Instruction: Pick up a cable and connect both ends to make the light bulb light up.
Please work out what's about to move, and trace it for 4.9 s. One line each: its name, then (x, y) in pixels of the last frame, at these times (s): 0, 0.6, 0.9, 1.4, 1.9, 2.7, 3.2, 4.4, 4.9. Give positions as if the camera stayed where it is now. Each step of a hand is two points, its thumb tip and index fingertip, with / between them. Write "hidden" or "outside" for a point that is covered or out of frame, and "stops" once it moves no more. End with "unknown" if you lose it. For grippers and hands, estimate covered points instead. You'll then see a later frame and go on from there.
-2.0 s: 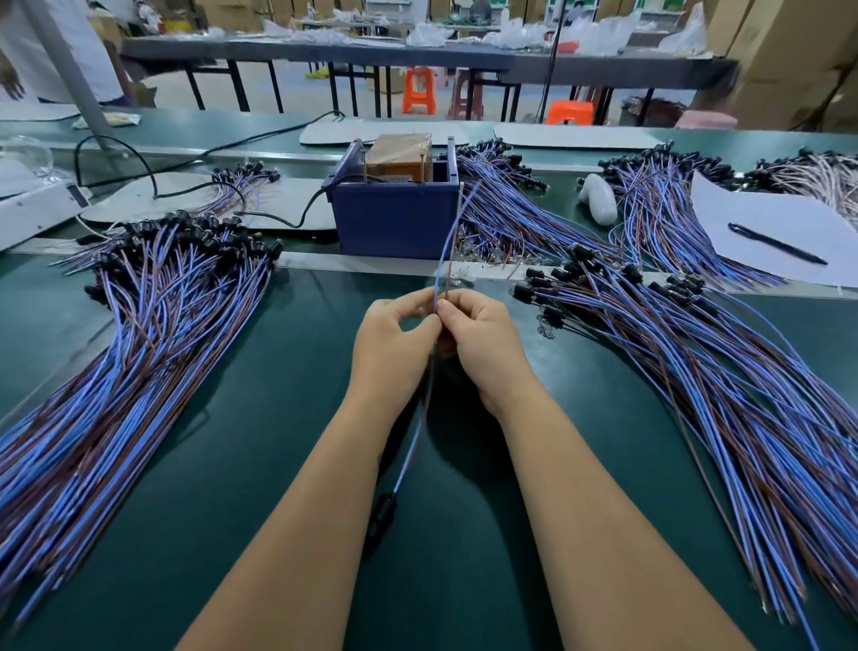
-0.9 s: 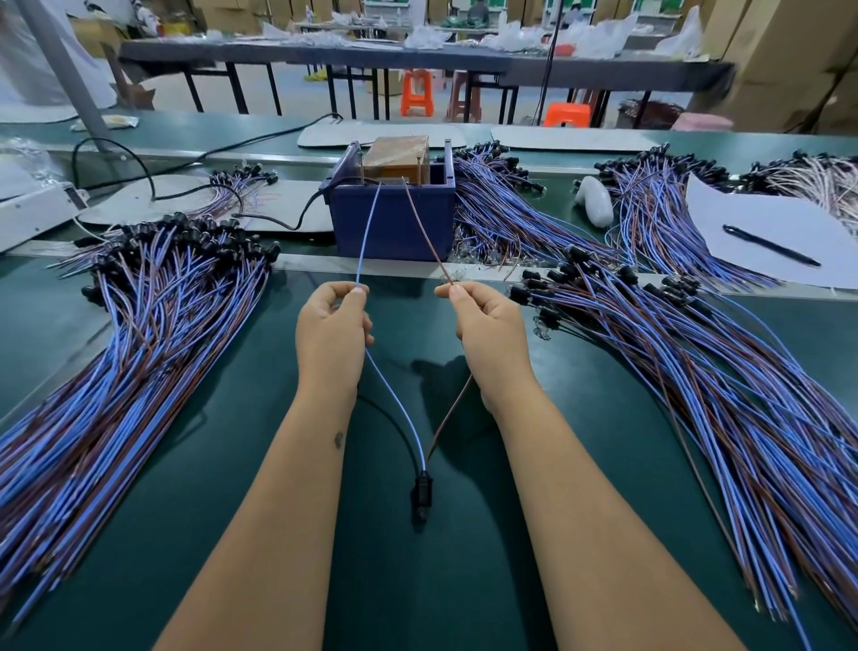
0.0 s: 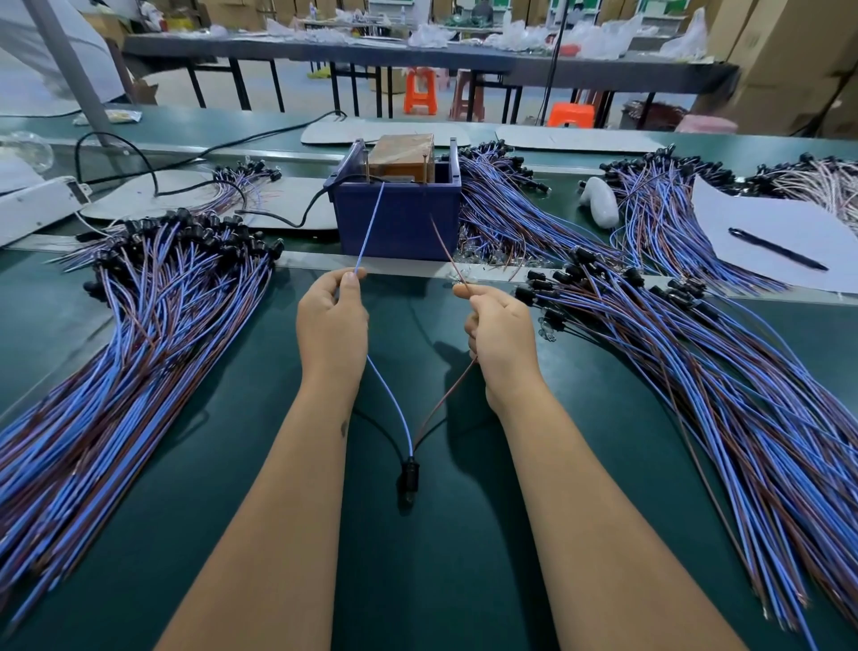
blue and brown cable with bulb socket: (367, 356) (368, 346) (366, 345) (366, 343) (360, 344) (356, 345) (400, 339) (530, 296) (703, 372)
left hand: (344, 275)/(368, 273) (346, 290)/(360, 263) (343, 290)/(356, 266) (341, 290)/(350, 266) (329, 292)/(341, 268) (325, 293)/(338, 270) (398, 290)/(408, 288) (462, 341)/(467, 334) (466, 376)/(510, 373)
right hand: (478, 307)/(452, 290) (477, 301)/(455, 280) (476, 299)/(457, 276) (475, 296)/(456, 275) (475, 297)/(455, 275) (473, 296)/(452, 274) (437, 297)/(418, 278) (546, 264)/(517, 277) (641, 271)/(646, 300)

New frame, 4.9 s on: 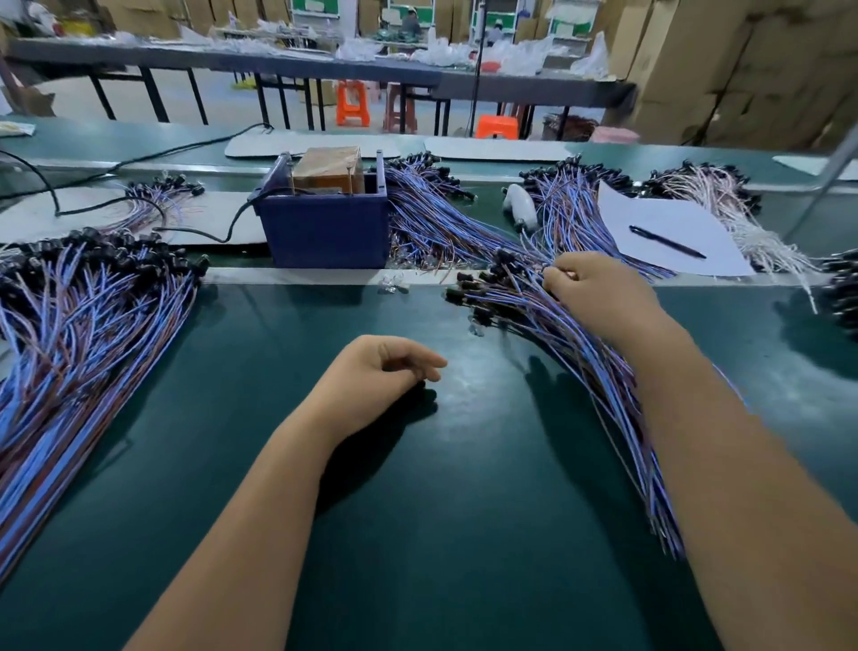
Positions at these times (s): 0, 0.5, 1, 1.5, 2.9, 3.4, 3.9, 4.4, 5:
blue and brown cable with bulb socket: hidden hidden hidden (178, 401) (247, 315) (351, 299) (380, 319) (383, 334) (399, 330)
blue and brown cable with bulb socket: hidden hidden hidden (181, 402) (221, 387) stops
left hand: (404, 375)/(443, 368) (298, 324)/(314, 313) (226, 343)/(216, 322) (221, 310)/(222, 307) (294, 293)/(329, 306) (358, 320)/(366, 304) (367, 337)/(369, 342) (330, 312)/(356, 304) (331, 294)/(359, 297)
right hand: (552, 267)/(559, 292) (346, 332)/(350, 309) (358, 332)/(345, 336) (356, 332)/(344, 338) (359, 308)/(375, 299) (372, 281)/(366, 295) (375, 304)/(373, 309) (379, 302)/(376, 304) (396, 318)/(383, 303)

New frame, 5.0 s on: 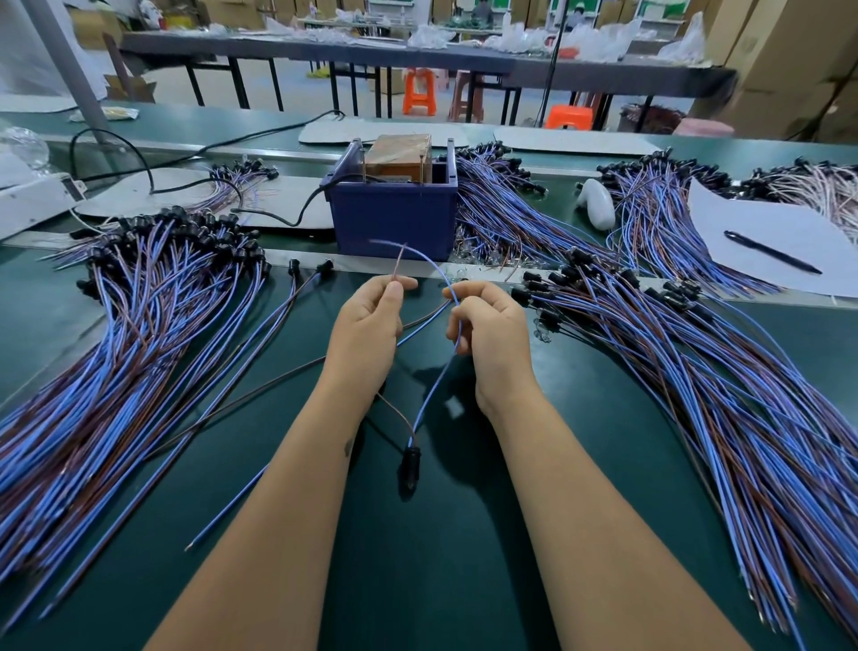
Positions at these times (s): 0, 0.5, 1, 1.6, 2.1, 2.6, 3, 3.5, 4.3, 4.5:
blue and brown cable with bulb socket: (459, 329) (474, 327) (478, 316) (480, 313) (480, 315) (477, 314) (473, 313) (468, 314) stops
left hand: (392, 286)/(420, 291) (365, 282)/(388, 272) (338, 283)/(355, 272) (336, 282)/(350, 271) (338, 281)/(352, 270) (341, 279)/(354, 267) (346, 280)/(361, 264) (350, 276)/(362, 261) (342, 273)/(352, 257) (341, 274)/(351, 258)
right hand: (457, 315)/(445, 299) (463, 287)/(453, 282) (479, 282)/(469, 272) (482, 279)/(473, 267) (481, 279)/(472, 269) (475, 280)/(468, 270) (475, 284)/(466, 274) (468, 286)/(459, 274) stops

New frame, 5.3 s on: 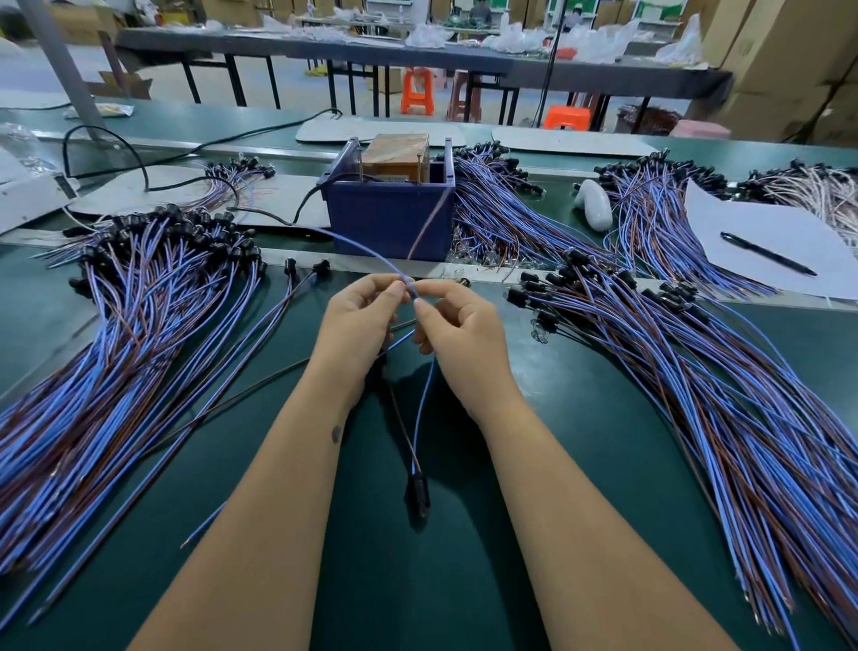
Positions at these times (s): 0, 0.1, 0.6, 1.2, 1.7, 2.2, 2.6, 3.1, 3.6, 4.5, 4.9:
blue and brown cable with bulb socket: (429, 342) (428, 342) (397, 303) (509, 342) (542, 412) (671, 381) hidden hidden hidden hidden hidden
blue and brown cable with bulb socket: (292, 366) (292, 366) (292, 366) (292, 366) (292, 366) (292, 366) (327, 422) (346, 337) (334, 318) (415, 307) (441, 345)
left hand: (394, 285)/(410, 286) (397, 286)/(416, 285) (361, 265)/(354, 276) (466, 362)/(494, 355) (454, 340)/(461, 350) (448, 329)/(457, 344) (415, 319)/(433, 332) (404, 304)/(422, 307) (375, 305)/(396, 304) (412, 287)/(432, 287) (431, 313)/(444, 281)
right hand: (419, 303)/(405, 288) (415, 307)/(408, 293) (380, 322)/(379, 273) (502, 285)/(479, 289) (499, 304)/(499, 325) (577, 306)/(592, 275) (428, 321)/(420, 316) (426, 340)/(436, 345) (424, 354)/(436, 353) (417, 347)/(420, 345) (438, 304)/(434, 320)

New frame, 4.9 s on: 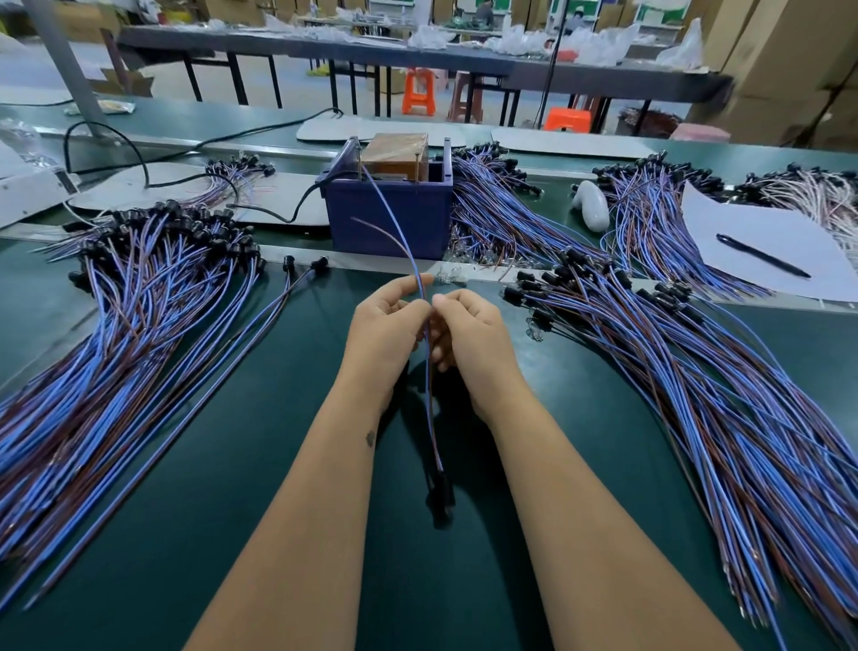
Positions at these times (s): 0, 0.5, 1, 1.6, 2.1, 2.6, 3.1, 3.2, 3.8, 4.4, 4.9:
blue and brown cable with bulb socket: (428, 336) (422, 340) (382, 324) (380, 318) (379, 319) (374, 316) (373, 319) (372, 319) (413, 325) (412, 298) (538, 348)
left hand: (427, 311)/(440, 279) (415, 322)/(444, 295) (378, 301)/(397, 282) (375, 306)/(381, 270) (372, 298)/(377, 276) (367, 299)/(377, 274) (367, 298)/(378, 276) (368, 299)/(379, 276) (415, 290)/(425, 285) (373, 274)/(370, 278) (512, 369)/(532, 355)
right hand: (434, 302)/(430, 317) (437, 302)/(426, 312) (467, 287)/(453, 293) (471, 297)/(454, 288) (472, 297)/(456, 288) (478, 294)/(464, 285) (473, 294)/(461, 285) (474, 294)/(458, 283) (437, 295)/(421, 285) (399, 310)/(399, 265) (545, 270)/(523, 283)

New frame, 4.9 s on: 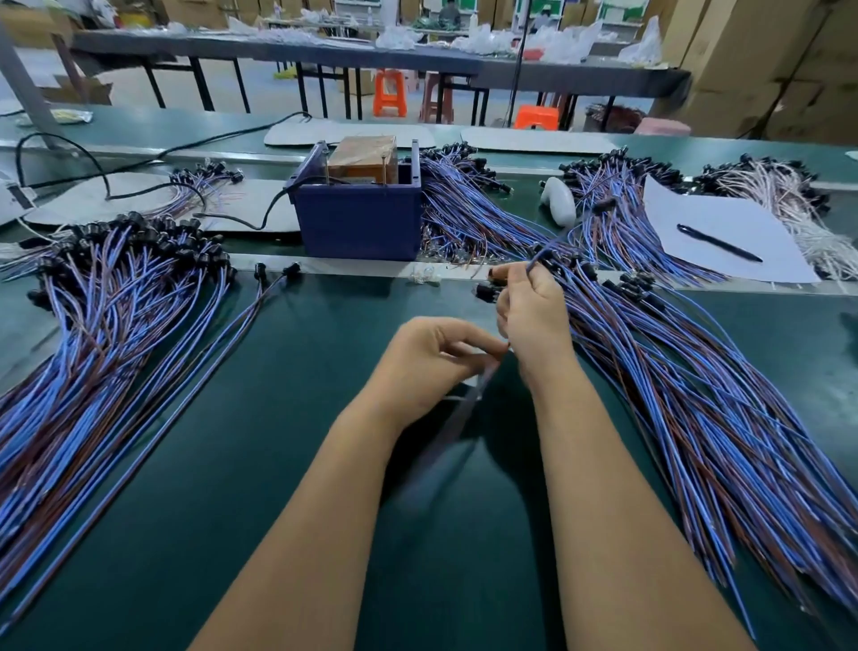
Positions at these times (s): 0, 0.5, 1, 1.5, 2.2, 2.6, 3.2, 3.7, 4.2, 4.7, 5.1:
blue and brown cable with bulb socket: (509, 342) (667, 369) hidden hidden hidden hidden hidden hidden hidden hidden hidden
blue and brown cable with bulb socket: (174, 412) (174, 412) (174, 412) (203, 396) (227, 355) (304, 312) (434, 336) (412, 336) (420, 333) (425, 324) (425, 323)
blue and brown cable with bulb socket: (181, 403) (181, 403) (181, 403) (191, 444) (182, 450) stops
left hand: (486, 364)/(504, 349) (498, 347)/(511, 349) (318, 309)/(324, 306) (290, 334)/(288, 304) (292, 286)/(301, 287) (362, 261)/(392, 292) (372, 290)/(391, 292) (396, 301)/(415, 292) (356, 295)/(379, 295) (336, 306)/(363, 292) (326, 284)/(337, 273)
right hand: (514, 266)/(494, 279) (608, 280)/(621, 290) (373, 333)/(383, 323) (384, 328)/(380, 330) (383, 328)/(378, 324) (418, 295)/(398, 278) (429, 291)/(409, 286) (404, 309)/(383, 308) (414, 290)/(404, 265) (433, 281)/(411, 273) (431, 287)/(411, 272)

